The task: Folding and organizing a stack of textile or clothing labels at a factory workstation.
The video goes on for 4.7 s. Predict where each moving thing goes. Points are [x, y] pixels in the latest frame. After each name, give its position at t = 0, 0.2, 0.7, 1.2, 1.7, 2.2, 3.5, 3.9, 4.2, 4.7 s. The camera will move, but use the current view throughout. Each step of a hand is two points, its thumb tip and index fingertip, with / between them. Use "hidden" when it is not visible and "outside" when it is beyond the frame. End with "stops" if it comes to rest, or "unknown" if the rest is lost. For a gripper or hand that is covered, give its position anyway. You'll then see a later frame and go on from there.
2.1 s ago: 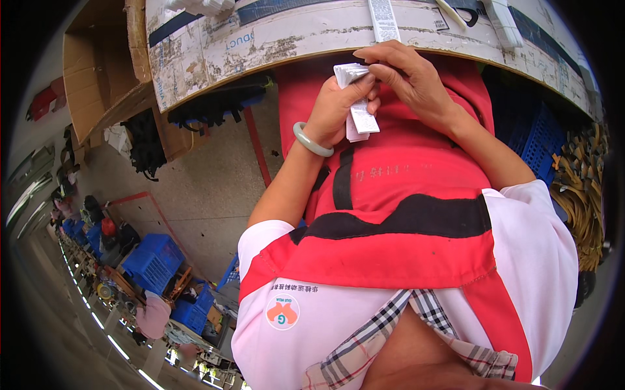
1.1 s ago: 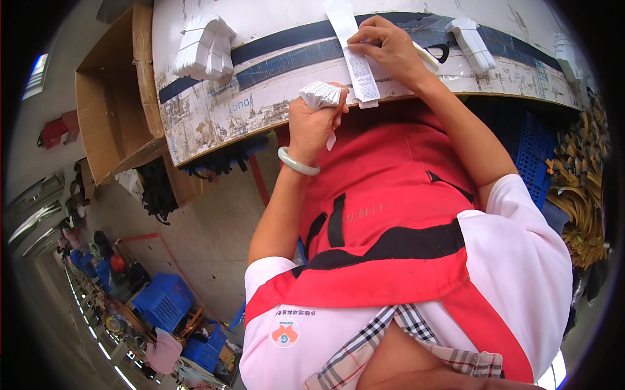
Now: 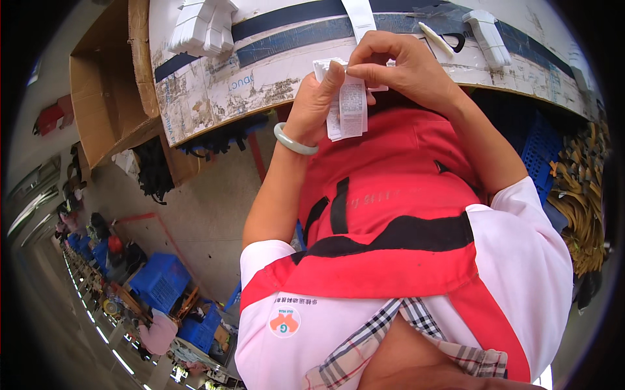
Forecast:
bundle of folded white labels: [337, 93] [335, 89] [324, 63] [324, 67] [322, 78] [333, 85] [327, 73] [335, 87] [329, 73] [320, 65]
white printed care label: [360, 21] [368, 41] [357, 53] [357, 63] [364, 99] hidden hidden hidden hidden hidden
white printed care label: hidden hidden hidden hidden [363, 32] [369, 41] [361, 89] hidden hidden hidden
white printed care label: hidden hidden hidden hidden hidden hidden [365, 28] [365, 28] [369, 42] [354, 73]
left hand: [347, 67]/[358, 74] [351, 71]/[360, 69] [345, 53]/[338, 35] [354, 65]/[349, 53] [348, 61]/[353, 63] [350, 66]/[354, 64] [350, 65]/[349, 63] [351, 68]/[359, 66] [350, 65]/[351, 61] [339, 66]/[341, 51]
right hand: [358, 76]/[360, 76] [364, 36]/[364, 33] [367, 34]/[372, 30] [370, 58]/[365, 50] [368, 71]/[369, 74] [367, 21]/[370, 17] [367, 59]/[364, 59] [361, 33]/[361, 27] [367, 23]/[372, 20] [365, 51]/[364, 43]

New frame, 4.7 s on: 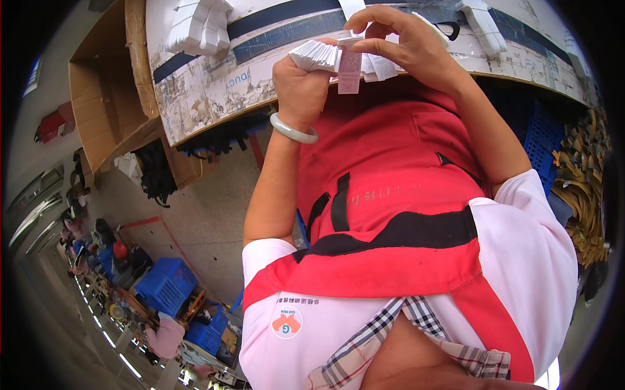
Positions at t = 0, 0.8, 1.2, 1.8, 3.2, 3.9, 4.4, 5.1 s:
bundle of folded white labels: [316, 58] [321, 73] [329, 80] [322, 59] [336, 82] [319, 56] [321, 60] [331, 79]
white printed care label: [350, 62] [352, 97] hidden hidden hidden hidden hidden hidden
white printed care label: hidden [354, 19] [364, 36] [357, 64] [354, 98] hidden hidden hidden
white printed care label: hidden hidden hidden [355, 12] [365, 35] [350, 60] [352, 66] hidden
white printed care label: hidden hidden hidden hidden hidden hidden [357, 20] [364, 35]
left hand: [336, 58]/[337, 43] [342, 55]/[349, 55] [347, 59]/[354, 58] [341, 60]/[344, 47] [353, 63]/[360, 62] [336, 60]/[341, 43] [335, 63]/[342, 47] [347, 56]/[354, 52]
right hand: [360, 41]/[359, 34] [355, 62]/[354, 65] [364, 19]/[368, 16] [361, 43]/[358, 34] [364, 19]/[366, 18] [363, 42]/[363, 35] [362, 51]/[358, 45] [364, 17]/[367, 12]

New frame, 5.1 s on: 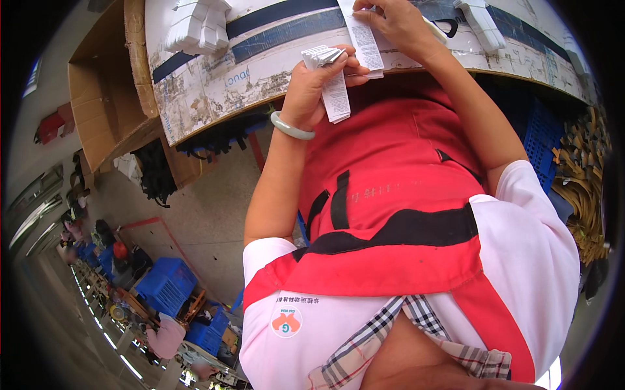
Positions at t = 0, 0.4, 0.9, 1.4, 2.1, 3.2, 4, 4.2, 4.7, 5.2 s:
bundle of folded white labels: [329, 76] [320, 53] [320, 56] [319, 66] [323, 65] [315, 58] [318, 72] [331, 80] [319, 57] [317, 56]
white printed care label: [361, 32] [356, 48] [354, 62] [362, 81] hidden hidden hidden hidden hidden hidden
white printed care label: hidden hidden hidden [356, 22] [362, 33] [348, 58] [357, 87] [338, 96] hidden hidden
white printed care label: hidden hidden hidden hidden hidden hidden [352, 19] [352, 19] [364, 36] [351, 64]
left hand: [344, 53]/[351, 49] [345, 46]/[336, 31] [339, 54]/[343, 46] [342, 52]/[345, 51] [347, 54]/[346, 52] [332, 59]/[339, 47] [340, 52]/[345, 54] [345, 56]/[354, 56] [343, 52]/[340, 47] [334, 58]/[338, 45]
right hand: [361, 14]/[364, 9] [362, 26]/[367, 22] [359, 45]/[356, 41] [363, 60]/[364, 61] [359, 13]/[364, 10] [356, 48]/[353, 45] [359, 66]/[359, 70] [350, 52]/[348, 52] [362, 16]/[366, 10] [360, 46]/[356, 38]

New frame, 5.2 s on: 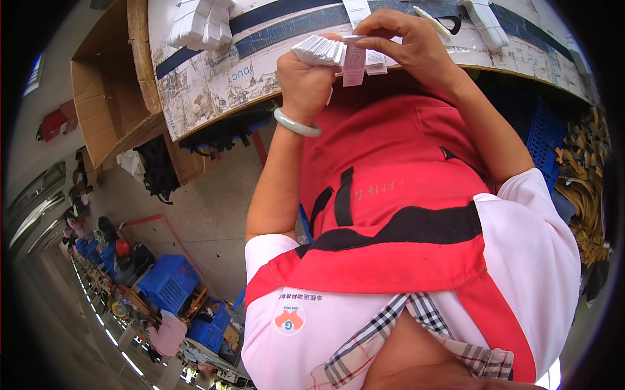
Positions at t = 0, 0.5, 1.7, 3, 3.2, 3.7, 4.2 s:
bundle of folded white labels: [320, 53] [323, 54] [321, 50] [333, 76] [328, 66] [320, 48] [322, 51]
white printed care label: hidden [357, 14] [349, 54] [344, 93] hidden hidden hidden
white printed care label: hidden hidden hidden [362, 29] [363, 29] [349, 54] [353, 56]
left hand: [337, 55]/[341, 41] [337, 55]/[344, 43] [341, 48]/[337, 33] [350, 53]/[356, 50] [348, 52]/[350, 48] [339, 52]/[339, 36] [342, 53]/[341, 37]
right hand: [363, 43]/[359, 34] [363, 42]/[358, 39] [362, 33]/[364, 28] [360, 14]/[361, 8] [362, 7]/[366, 3] [362, 34]/[364, 27] [363, 39]/[358, 33]

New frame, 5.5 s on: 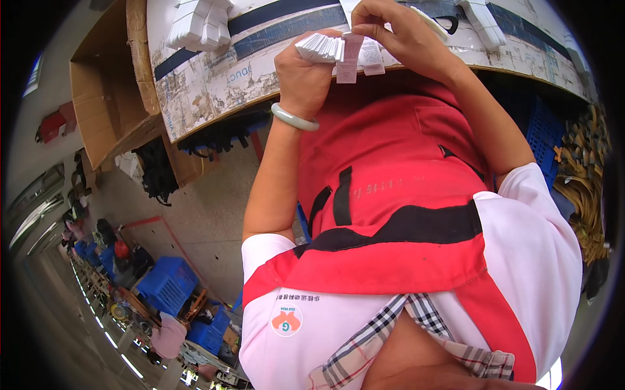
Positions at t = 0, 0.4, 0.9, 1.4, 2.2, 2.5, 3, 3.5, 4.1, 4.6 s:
bundle of folded white labels: [320, 49] [318, 52] [325, 55] [339, 85] [347, 127] [349, 128] [351, 130] [349, 131] [348, 132] [353, 135]
white printed care label: [349, 57] [353, 56] [357, 63] [348, 102] hidden hidden hidden hidden hidden hidden
left hand: [334, 50]/[339, 34] [335, 57]/[340, 42] [341, 56]/[345, 43] [352, 60]/[360, 63] [363, 110]/[362, 108] [368, 111]/[366, 110] [324, 94]/[362, 107] [321, 95]/[362, 108] [365, 116]/[368, 119] [371, 121]/[370, 126]
right hand: [360, 29]/[364, 24] [361, 41]/[360, 32] [361, 43]/[360, 42] [354, 55]/[350, 53] [364, 108]/[360, 98] [363, 101]/[363, 97] [361, 100]/[361, 93] [361, 106]/[361, 98] [365, 121]/[349, 95] [358, 111]/[354, 104]

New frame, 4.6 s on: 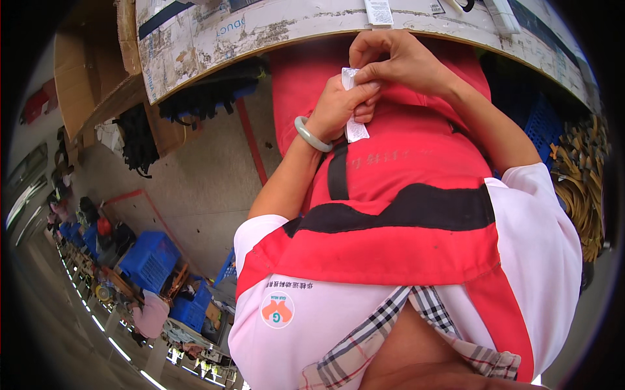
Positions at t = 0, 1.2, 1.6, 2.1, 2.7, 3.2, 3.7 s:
bundle of folded white labels: [353, 99] [338, 35] [333, 12] [330, 17] [334, 21] [345, 43] [320, 13]
white printed care label: [378, 12] outside [369, 19] [367, 23] [368, 31] [355, 57] hidden
left hand: [375, 86]/[373, 91] [365, 30]/[365, 28] [354, 18]/[356, 2] [354, 18]/[356, 7] [358, 20]/[359, 15] [360, 21]/[368, 23] [348, 11]/[350, 7]
right hand: [362, 74]/[357, 67] outside [379, 7]/[373, 0] [375, 14]/[371, 11] [375, 15]/[373, 13] [366, 4]/[364, 2] outside

